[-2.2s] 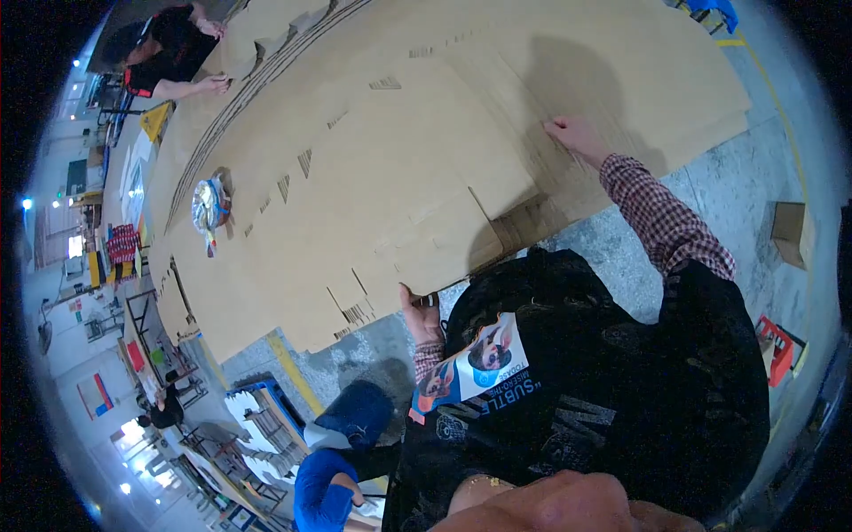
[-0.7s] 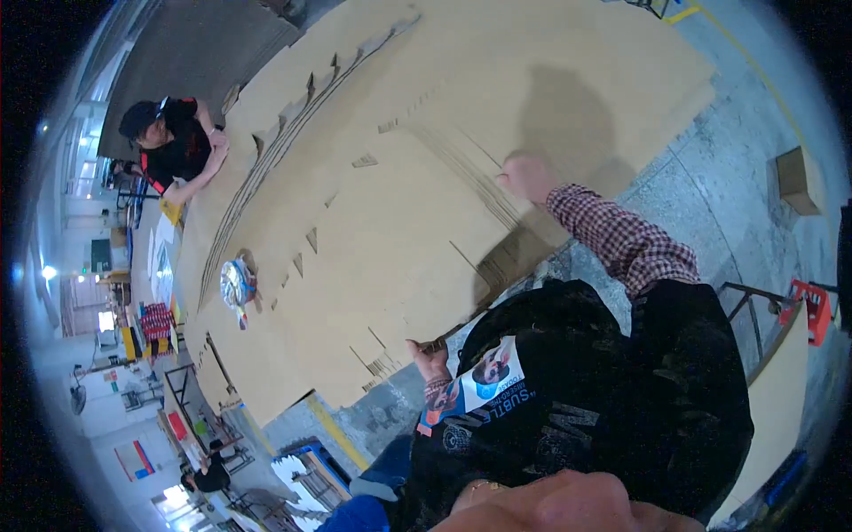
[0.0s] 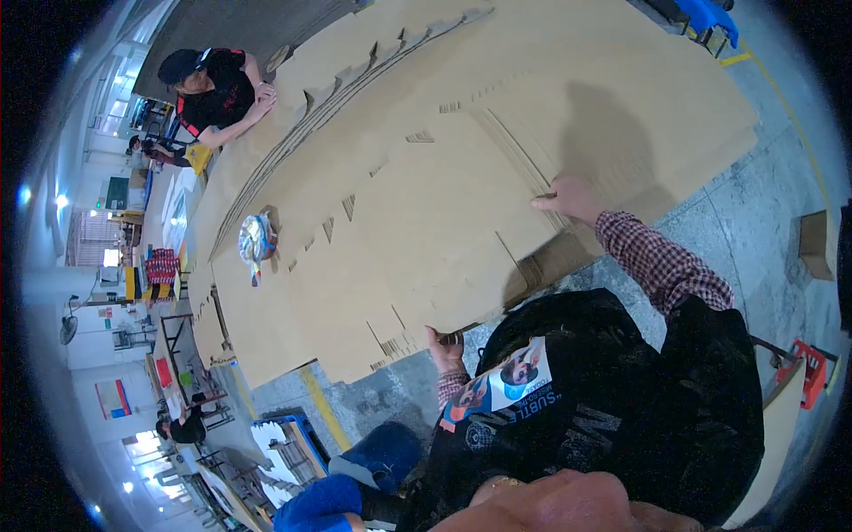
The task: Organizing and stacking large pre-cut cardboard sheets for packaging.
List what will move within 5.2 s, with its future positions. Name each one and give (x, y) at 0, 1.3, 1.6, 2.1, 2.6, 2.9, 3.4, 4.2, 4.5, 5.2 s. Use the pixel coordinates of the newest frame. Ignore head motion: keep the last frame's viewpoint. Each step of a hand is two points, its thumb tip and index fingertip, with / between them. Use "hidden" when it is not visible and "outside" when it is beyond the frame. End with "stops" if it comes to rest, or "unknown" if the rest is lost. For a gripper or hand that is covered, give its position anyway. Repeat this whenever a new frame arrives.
fanned stack of die-cut cardboard sheets: (426, 233) (411, 248) (420, 242) (419, 238) (410, 247) (397, 268) (390, 264) (406, 244) stops
left hand: (423, 328)/(436, 323) (434, 326)/(445, 325) (431, 326)/(442, 326) (424, 334)/(434, 334) (424, 336)/(433, 336) (432, 325)/(435, 325) (432, 323)/(434, 324) (419, 334)/(426, 333) stops
right hand: (536, 204)/(560, 202) (540, 191)/(560, 181) (566, 182)/(580, 191) (559, 193)/(570, 199) (560, 195)/(571, 198) (571, 187)/(577, 182) (539, 189)/(547, 192) (544, 201)/(559, 198) (543, 209)/(552, 201) (537, 199)/(551, 204)

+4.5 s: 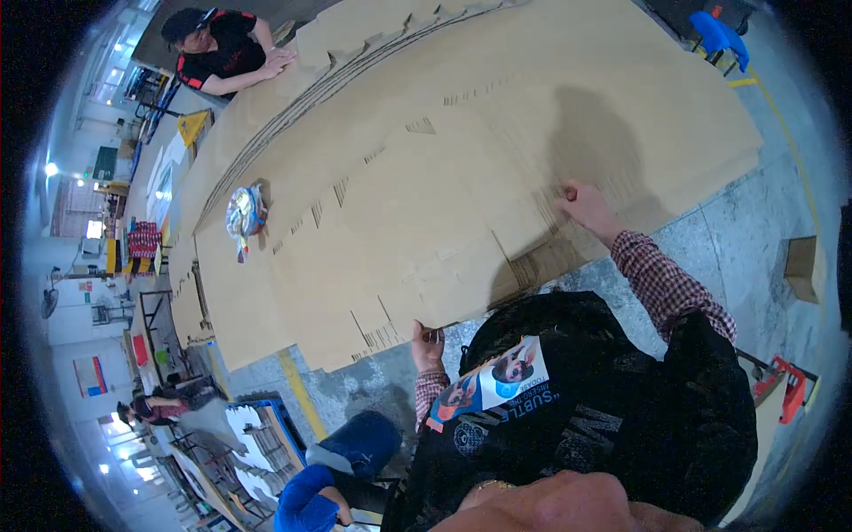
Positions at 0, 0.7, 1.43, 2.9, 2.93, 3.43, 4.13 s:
right hand: (559, 203)/(567, 197) (553, 193)/(564, 200) (564, 198)/(573, 201) (552, 197)/(555, 208) (551, 198)/(556, 206) (546, 201)/(556, 205) (548, 209)/(553, 214)

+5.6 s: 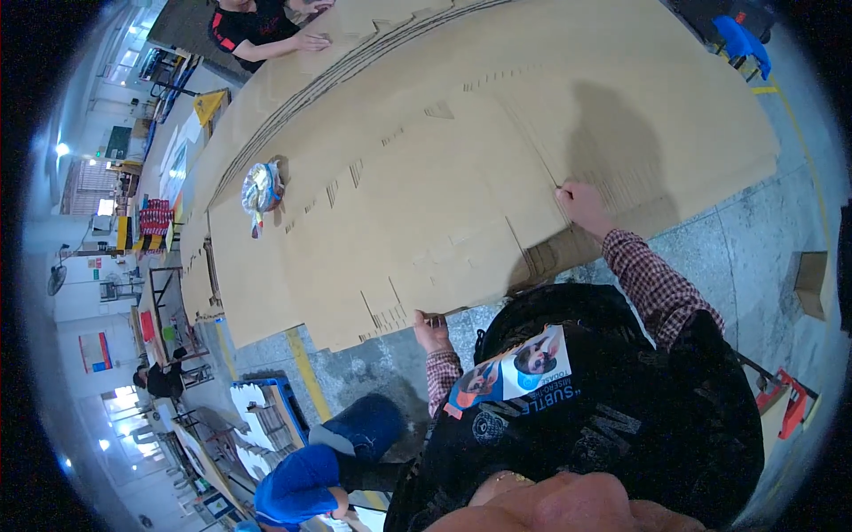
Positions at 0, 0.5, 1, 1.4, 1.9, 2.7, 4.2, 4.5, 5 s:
fanned stack of die-cut cardboard sheets: (426, 213) (424, 214) (420, 215) (416, 216) (416, 217) (416, 218) (413, 219) stops
left hand: (414, 312)/(420, 310) (414, 313)/(418, 310) (415, 316)/(417, 315) (411, 316)/(411, 315) (410, 315)/(413, 311) (409, 315)/(411, 311) (408, 317)/(402, 315) stops
right hand: (559, 194)/(565, 197) (564, 211)/(567, 211) (548, 201)/(560, 210) (546, 197)/(551, 212) (544, 205)/(556, 214) (545, 208)/(558, 214) (539, 205)/(545, 216) (534, 210)/(546, 216) (546, 218)/(557, 222)

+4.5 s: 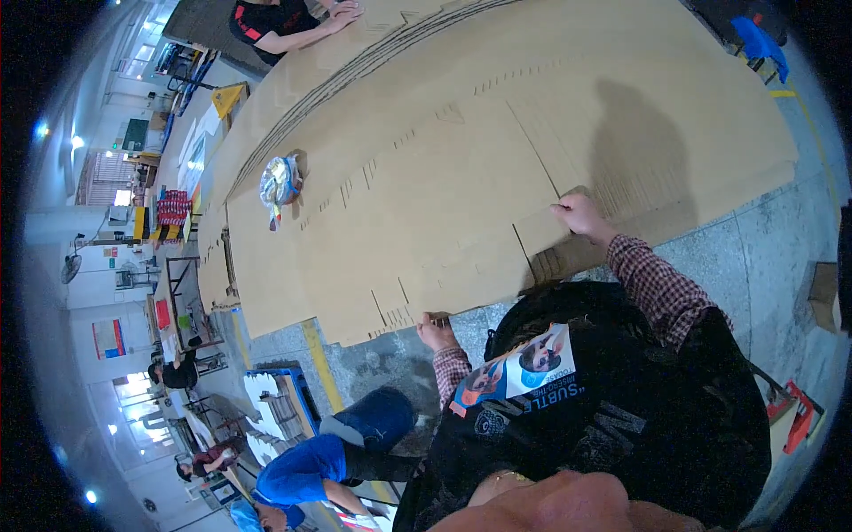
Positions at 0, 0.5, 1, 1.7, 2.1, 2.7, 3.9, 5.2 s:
fanned stack of die-cut cardboard sheets: (430, 215) (427, 216) (420, 222) (447, 188) (456, 198) (435, 230) stops
left hand: (425, 311)/(422, 311) (423, 315)/(421, 312) (416, 325)/(417, 321) (491, 80)/(481, 72) (497, 82)/(488, 84) (447, 184)/(427, 174) (450, 285)/(424, 276) (463, 274)/(434, 267)
right hand: (553, 208)/(565, 215) (565, 217)/(576, 221) (568, 251)/(574, 252) (632, 223)/(619, 225) (637, 214)/(612, 233) (647, 236)/(635, 235) (579, 224)/(577, 211) (584, 193)/(589, 192)

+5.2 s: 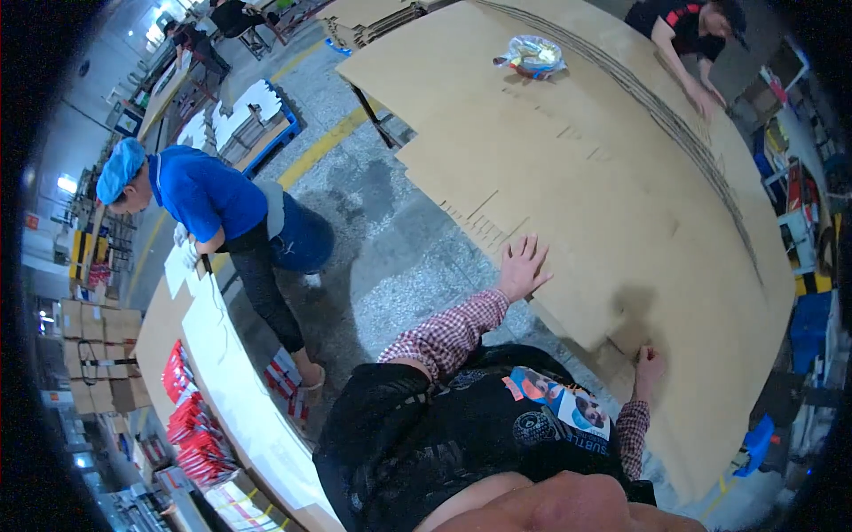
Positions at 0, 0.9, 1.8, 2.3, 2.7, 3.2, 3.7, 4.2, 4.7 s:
thick bundle of die-cut cardboard sheets: (366, 19) (366, 19) (366, 19) (366, 19) (366, 19) (366, 19) (366, 13) (364, 15) (353, 30)
left hand: (549, 275)/(546, 245) (432, 211)/(434, 193) (347, 161)/(350, 162) (301, 127)/(303, 129) (297, 95)/(299, 99) (307, 66)/(307, 72) (325, 42)/(325, 48) (334, 30)/(334, 41) (323, 39)/(327, 47)
right hand: (645, 347)/(645, 349) (484, 184)/(488, 185) (380, 99)/(396, 89) (390, 109)/(406, 94) (388, 48)/(397, 48) (374, 33)/(381, 42) (387, 42)/(391, 48) (374, 33)/(376, 41) (364, 50)/(367, 62)

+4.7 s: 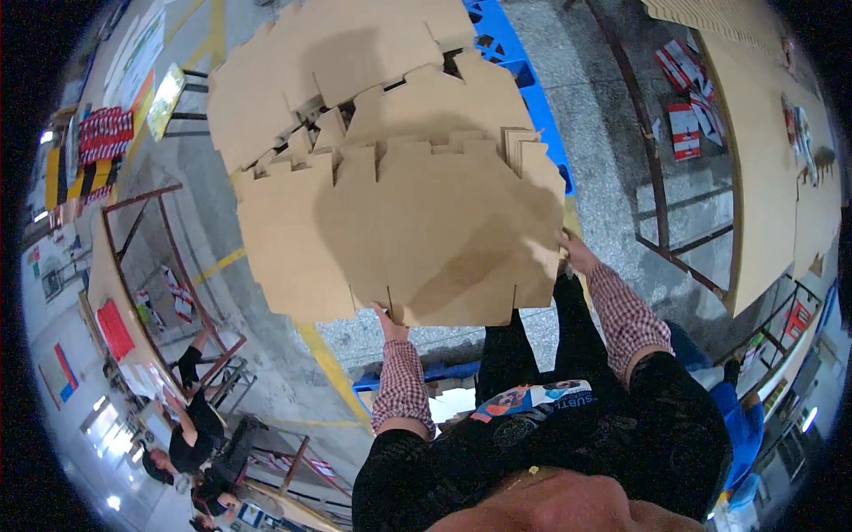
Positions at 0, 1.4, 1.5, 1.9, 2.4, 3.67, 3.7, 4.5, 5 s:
thick bundle of die-cut cardboard sheets: (406, 233) (720, 297) (743, 299) (813, 342) (829, 310) (777, 254) (779, 257) (789, 296) (781, 297)
left hand: (375, 303)/(394, 294) (616, 301)/(633, 263) (656, 302)/(674, 266) unknown
right hand: (558, 235)/(558, 231) (756, 424)/(766, 396) (759, 417)/(770, 392) (784, 392)/(794, 368) (810, 344)/(813, 323) (800, 319)/(801, 312) (801, 318)/(802, 313) (822, 282)/(821, 268) (826, 283)/(826, 264)

